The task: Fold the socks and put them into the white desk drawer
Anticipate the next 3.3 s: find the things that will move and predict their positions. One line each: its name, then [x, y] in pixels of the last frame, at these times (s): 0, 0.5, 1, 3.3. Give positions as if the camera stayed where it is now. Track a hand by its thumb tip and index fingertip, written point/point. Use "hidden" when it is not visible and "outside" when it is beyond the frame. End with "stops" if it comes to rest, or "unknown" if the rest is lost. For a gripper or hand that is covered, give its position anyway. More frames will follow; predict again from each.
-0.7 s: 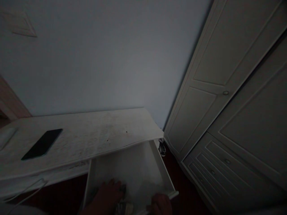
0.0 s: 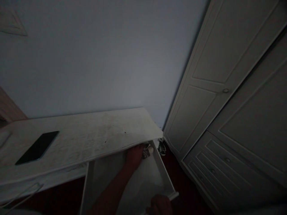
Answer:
patterned brown and cream cloth bundle: [146, 152] [155, 183] [116, 184] [132, 175]
left hand: [138, 154]/[143, 147] [153, 186]/[154, 184] [103, 190]/[115, 176] [129, 185]/[127, 174]
right hand: [150, 205]/[150, 208] [149, 207]/[149, 206] outside/[148, 209] [139, 196]/[139, 178]

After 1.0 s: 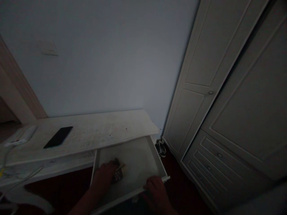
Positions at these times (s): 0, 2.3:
patterned brown and cream cloth bundle: [117, 171] [131, 162]
left hand: [107, 174]/[117, 166] [129, 170]/[127, 163]
right hand: [142, 193]/[144, 189] [136, 176]/[137, 166]

